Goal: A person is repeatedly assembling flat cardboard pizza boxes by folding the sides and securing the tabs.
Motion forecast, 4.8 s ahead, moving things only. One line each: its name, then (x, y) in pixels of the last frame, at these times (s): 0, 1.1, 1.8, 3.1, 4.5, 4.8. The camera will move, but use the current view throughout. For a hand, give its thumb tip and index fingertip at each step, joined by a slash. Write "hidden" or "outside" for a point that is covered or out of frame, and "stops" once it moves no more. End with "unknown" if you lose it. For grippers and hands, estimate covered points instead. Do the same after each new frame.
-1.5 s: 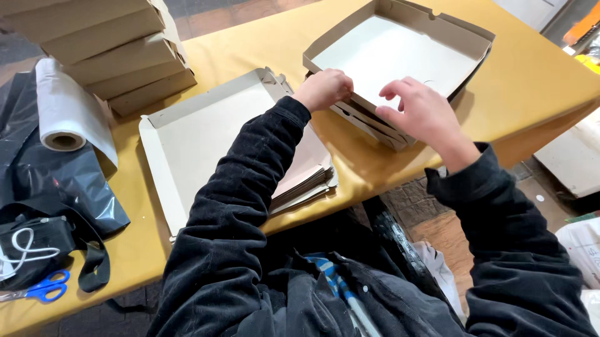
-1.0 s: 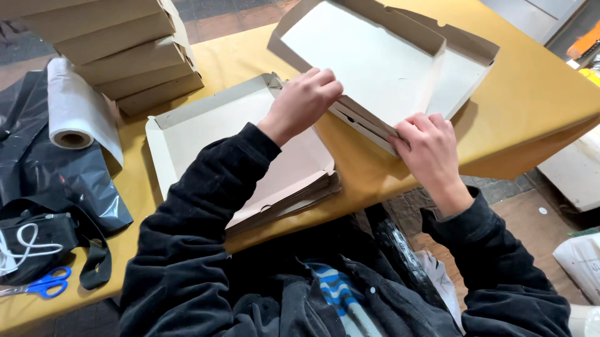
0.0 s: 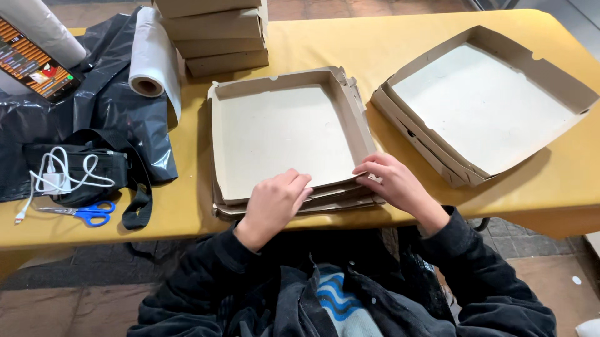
left hand: (308, 190)/(307, 183) (339, 177)/(342, 168) (208, 178)/(213, 178) (222, 127)/(221, 126) (220, 98)/(215, 88) (219, 101)/(215, 98)
right hand: (358, 181)/(356, 175) (378, 168)/(372, 155) (288, 193)/(285, 187) (296, 164)/(294, 155) (310, 103)/(303, 101) (324, 97)/(318, 97)

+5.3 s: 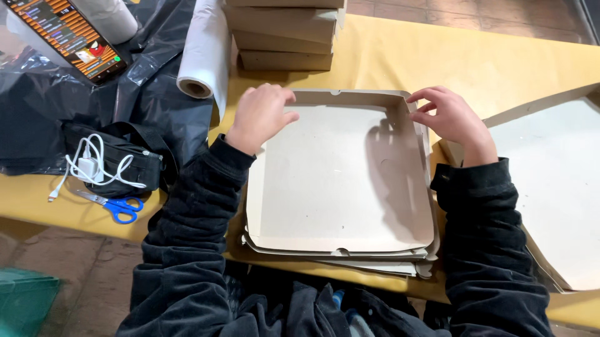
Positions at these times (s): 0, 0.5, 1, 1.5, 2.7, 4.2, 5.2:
brown cardboard pizza box tray: (339, 175) (339, 175) (337, 180) (339, 181) (340, 176) (352, 184) (391, 201)
brown cardboard pizza box tray: (558, 183) (558, 183) (558, 183) (558, 183) (558, 183) (558, 183) (599, 192)
left hand: (294, 112)/(287, 98) (377, 130)/(383, 121) (405, 109)/(409, 102) (404, 112)/(405, 106) (317, 161)/(316, 135) (298, 237)/(299, 191) (383, 267)/(397, 238)
right hand: (412, 115)/(407, 108) (409, 126)/(415, 114) (402, 125)/(411, 115) (405, 125)/(410, 115) (411, 134)/(416, 118) (416, 237)/(427, 213) (583, 285)/(591, 279)

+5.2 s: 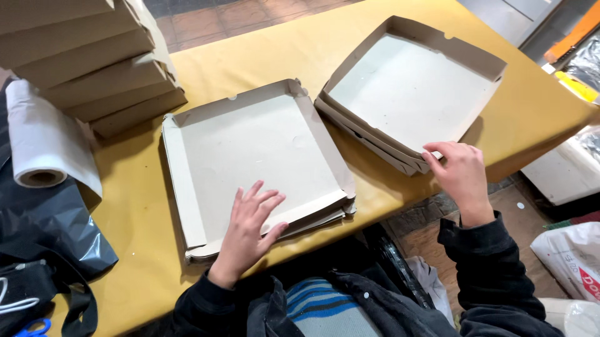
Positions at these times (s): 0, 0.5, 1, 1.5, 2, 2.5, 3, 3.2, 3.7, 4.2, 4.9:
brown cardboard pizza box tray: (258, 168) (260, 169) (257, 168) (256, 192) hidden hidden hidden hidden hidden hidden hidden
brown cardboard pizza box tray: (412, 89) (413, 85) (422, 67) (290, 108) (248, 163) (251, 163) (253, 162) (254, 163) (251, 168) stops
left hand: (287, 223)/(282, 195) (306, 231)/(308, 210) (301, 231)/(304, 211) (218, 222)/(211, 197) (182, 251)/(199, 243) (193, 238)/(206, 241) (201, 227)/(212, 214) (204, 227)/(213, 218) (213, 247)/(213, 225) (218, 251)/(217, 229) (217, 249)/(217, 229)
right hand: (425, 152)/(427, 145) (418, 145)/(422, 146) (439, 113)/(444, 115) (362, 163)/(365, 159) (322, 197)/(319, 195) (332, 183)/(327, 181) (340, 178)/(335, 175) (341, 179)/(343, 177) (336, 186)/(338, 183) (331, 192)/(333, 190) (329, 190)/(330, 188)

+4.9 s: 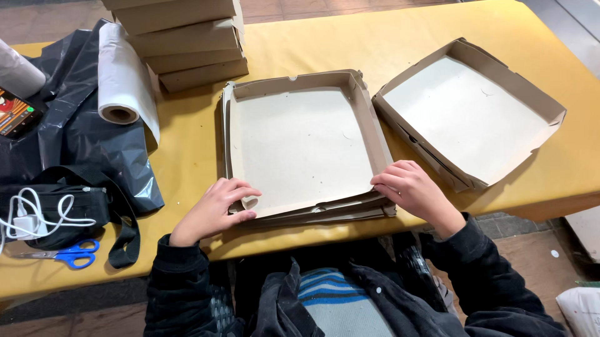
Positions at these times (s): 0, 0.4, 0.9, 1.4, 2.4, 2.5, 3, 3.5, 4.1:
left hand: (257, 215)/(259, 197) (258, 214)/(260, 197) (257, 211)/(261, 195) (354, 204)/(351, 195) (375, 178)/(365, 180) (374, 182)/(364, 181) (357, 174)/(347, 165) (346, 98)/(346, 91) (357, 82)/(358, 80)
right hand: (375, 185)/(376, 183) (375, 191)/(377, 190) (381, 189)/(375, 189) (385, 185)/(389, 171) (385, 179)/(390, 164) (389, 178)/(393, 163) (413, 150)/(421, 138) (380, 119)/(387, 104) (358, 94)/(363, 83)

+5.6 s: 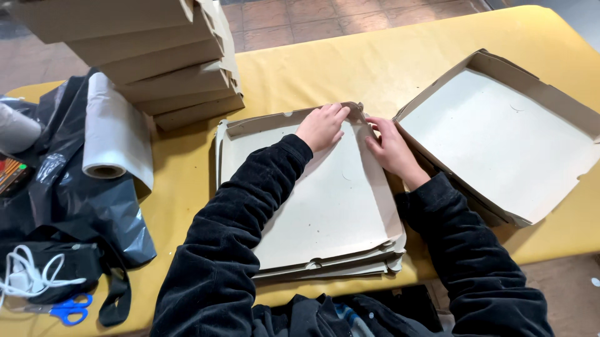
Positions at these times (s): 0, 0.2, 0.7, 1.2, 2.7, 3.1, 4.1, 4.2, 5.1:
brown cardboard pizza box tray: (502, 136) (502, 136) (502, 136) (502, 136) (502, 136) (502, 136) (487, 129) (468, 122) (317, 166)
left hand: (341, 133)/(345, 110) (315, 140)/(314, 125) (231, 138)/(227, 131) (242, 132)/(236, 133) (233, 142)/(228, 136) (280, 165)/(280, 154) (316, 218)/(325, 201) (307, 211)/(315, 191) (243, 255)/(230, 249)
right hand: (367, 138)/(367, 118) (362, 145)/(365, 119) (352, 150)/(353, 128) (351, 149)/(353, 132) (413, 144)/(416, 135) (460, 188)/(464, 179) (485, 197)/(481, 195) (478, 202)/(475, 202) (377, 242)/(374, 248)

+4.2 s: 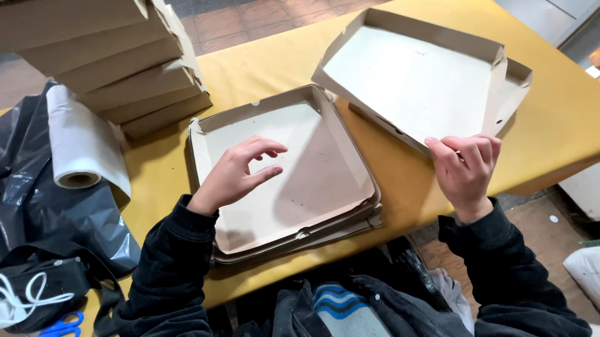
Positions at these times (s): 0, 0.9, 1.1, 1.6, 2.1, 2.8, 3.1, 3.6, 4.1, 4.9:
brown cardboard pizza box tray: (414, 80) (280, 145) (273, 164) (278, 165) (278, 164) (272, 170) stops
left hand: (284, 171)/(288, 153) (231, 229)/(217, 224) (229, 242)/(224, 235) (222, 238)/(232, 237) (227, 236)/(229, 238) (231, 231)/(235, 233) (237, 238)/(237, 233) (319, 232)/(318, 224) (355, 199)/(358, 189) (351, 207)/(348, 198)
right hand: (431, 139)/(428, 139) (352, 192)/(350, 196) (344, 200)/(342, 202) (357, 197)/(351, 185) (371, 182)/(358, 172) (359, 191)/(356, 185) (361, 194)/(357, 186) (364, 193)/(361, 176) (361, 189)/(361, 176) (373, 184)/(365, 179)

